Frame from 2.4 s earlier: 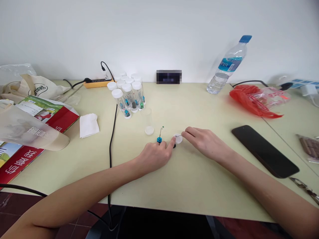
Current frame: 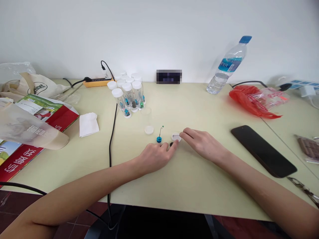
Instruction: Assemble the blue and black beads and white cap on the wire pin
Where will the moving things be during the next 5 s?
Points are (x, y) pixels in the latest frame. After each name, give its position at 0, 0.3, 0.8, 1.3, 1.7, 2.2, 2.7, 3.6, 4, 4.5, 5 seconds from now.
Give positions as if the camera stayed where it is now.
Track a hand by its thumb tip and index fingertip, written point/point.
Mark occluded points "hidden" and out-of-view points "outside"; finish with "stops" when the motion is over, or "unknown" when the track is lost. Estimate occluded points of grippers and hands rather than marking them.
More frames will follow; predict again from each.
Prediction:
blue bead with bent wire: (159, 139) (159, 139) (159, 139) (159, 139) (159, 139) (159, 139) (160, 136) (159, 135) (163, 133) (162, 136) (163, 137)
left hand: (187, 153)/(199, 145) (187, 153)/(200, 145) (189, 153)/(199, 145) (188, 153)/(199, 144) (195, 154)/(193, 148) (179, 142)/(176, 143) (188, 145)/(188, 143) (191, 145)/(195, 137) (190, 142)/(196, 135) (193, 147)/(189, 142) (194, 149)/(188, 143)
right hand: (215, 140)/(206, 142) (215, 140)/(206, 142) (212, 141)/(205, 143) (205, 141)/(203, 143) (206, 137)/(206, 141) (208, 133)/(208, 136) (208, 136)/(209, 139) (206, 146)/(205, 146) (209, 144)/(206, 144) (207, 146)/(204, 146) (207, 148)/(204, 149)

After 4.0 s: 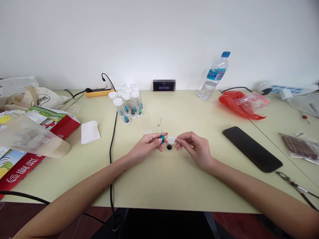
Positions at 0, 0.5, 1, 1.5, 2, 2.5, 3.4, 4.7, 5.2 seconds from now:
blue bead with bent wire: (162, 137) (162, 140) (162, 141) (163, 140) (162, 142) (162, 141) (159, 140) (157, 142) (157, 143)
thin metal pin: (172, 138) (171, 141) (170, 143) (170, 143) (170, 144) (168, 144) stops
left hand: (188, 144)/(193, 138) (190, 148)/(186, 145) (191, 150)/(185, 146) (188, 146)/(191, 142) (189, 147)/(191, 146) (188, 148)/(191, 145) (188, 145)/(189, 147) stops
right hand: (204, 145)/(202, 145) (203, 147)/(200, 148) (202, 149)/(200, 150) (203, 152)/(198, 150) (203, 152)/(199, 152) (198, 146)/(199, 151) (200, 144)/(200, 153) (199, 149)/(193, 145) (197, 148)/(192, 147)

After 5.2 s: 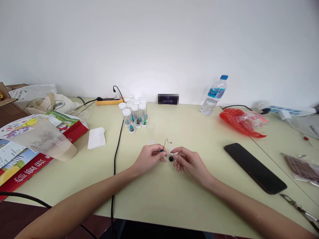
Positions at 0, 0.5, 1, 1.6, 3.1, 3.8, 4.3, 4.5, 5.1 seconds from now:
blue bead with bent wire: (162, 151) (163, 153) (161, 153) (162, 154) (162, 153) (165, 152) (164, 157) (166, 161) (163, 151)
thin metal pin: (170, 154) (171, 155) (171, 155) (171, 155) (169, 155) (176, 149) (155, 124) (146, 124) (154, 133)
left hand: (191, 156)/(191, 158) (191, 156)/(191, 159) (191, 155)/(191, 158) (191, 154)/(191, 158) (191, 157)/(192, 160) (194, 159)/(191, 158) (192, 163)/(197, 164) (192, 167)/(198, 166) (191, 157)/(192, 156)
right hand: (200, 159)/(194, 158) (201, 161)/(196, 158) (198, 162)/(194, 158) (205, 160)/(197, 158) (199, 163)/(197, 163) (205, 152)/(205, 155) (188, 121)/(191, 124) (178, 122)/(182, 126) (205, 141)/(200, 141)

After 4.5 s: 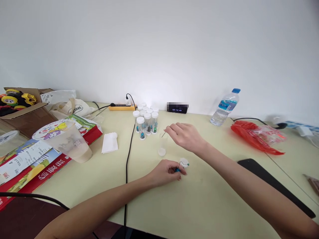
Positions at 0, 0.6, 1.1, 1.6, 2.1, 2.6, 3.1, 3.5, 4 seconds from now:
blue bead with bent wire: (177, 170) (177, 161) (178, 158) (175, 154) (179, 155) (180, 157) (180, 157) (181, 156) (182, 159)
black round bead piece: (184, 169) (184, 169) (185, 165) (187, 162) (188, 161) (188, 160) (188, 157) (189, 158) (190, 159)
thin metal pin: (163, 134) (164, 144) stops
left hand: (204, 179)/(211, 179) (204, 169)/(205, 167) (203, 170)/(204, 166) (199, 165)/(200, 163) (201, 163)/(199, 162) (202, 164)/(201, 164) (201, 164)/(202, 160) (201, 164)/(201, 161) (202, 167)/(203, 163)
right hand: (192, 134)/(195, 137) (217, 153)/(212, 152) (210, 171)/(207, 172) (210, 171)/(206, 173) (209, 170)/(204, 173) (208, 170)/(204, 170) (209, 167)/(206, 164) (211, 168)/(209, 164) (212, 170)/(210, 166)

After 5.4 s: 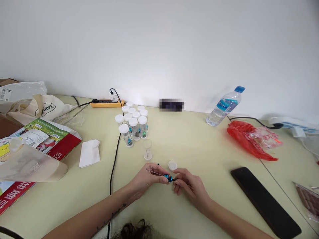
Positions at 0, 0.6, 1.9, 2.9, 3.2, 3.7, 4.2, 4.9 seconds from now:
blue bead with bent wire: (168, 178) (167, 172) (166, 168) (165, 169) (166, 170) (166, 170) (163, 169) (162, 174)
black round bead piece: (173, 179) (174, 175) (173, 169) (173, 170) (173, 171) (173, 171) (170, 170) (169, 173)
left hand: (193, 185)/(193, 179) (192, 178)/(192, 174) (189, 175)/(189, 171) (188, 176)/(189, 171) (188, 176)/(189, 172) (189, 176)/(189, 172) (189, 178)/(190, 172) (189, 185)/(189, 176)
right hand: (201, 182)/(197, 178) (199, 182)/(197, 178) (207, 186)/(198, 170) (208, 186)/(198, 169) (208, 187)/(197, 170) (209, 184)/(197, 172) (207, 178)/(197, 173) (205, 181)/(196, 179)

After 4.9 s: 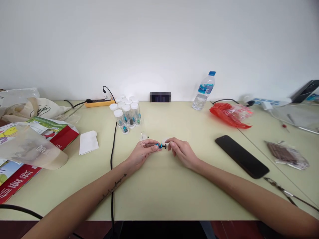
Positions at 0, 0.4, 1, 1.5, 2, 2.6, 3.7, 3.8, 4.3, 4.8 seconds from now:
right hand: (195, 145)/(190, 149) (190, 152)/(187, 147) (194, 148)/(189, 149) (195, 149)/(189, 150) (191, 150)/(190, 153) (190, 151)/(191, 154) (190, 152)/(189, 151) (190, 151)/(190, 153) (195, 149)/(187, 148) (195, 149)/(187, 147)

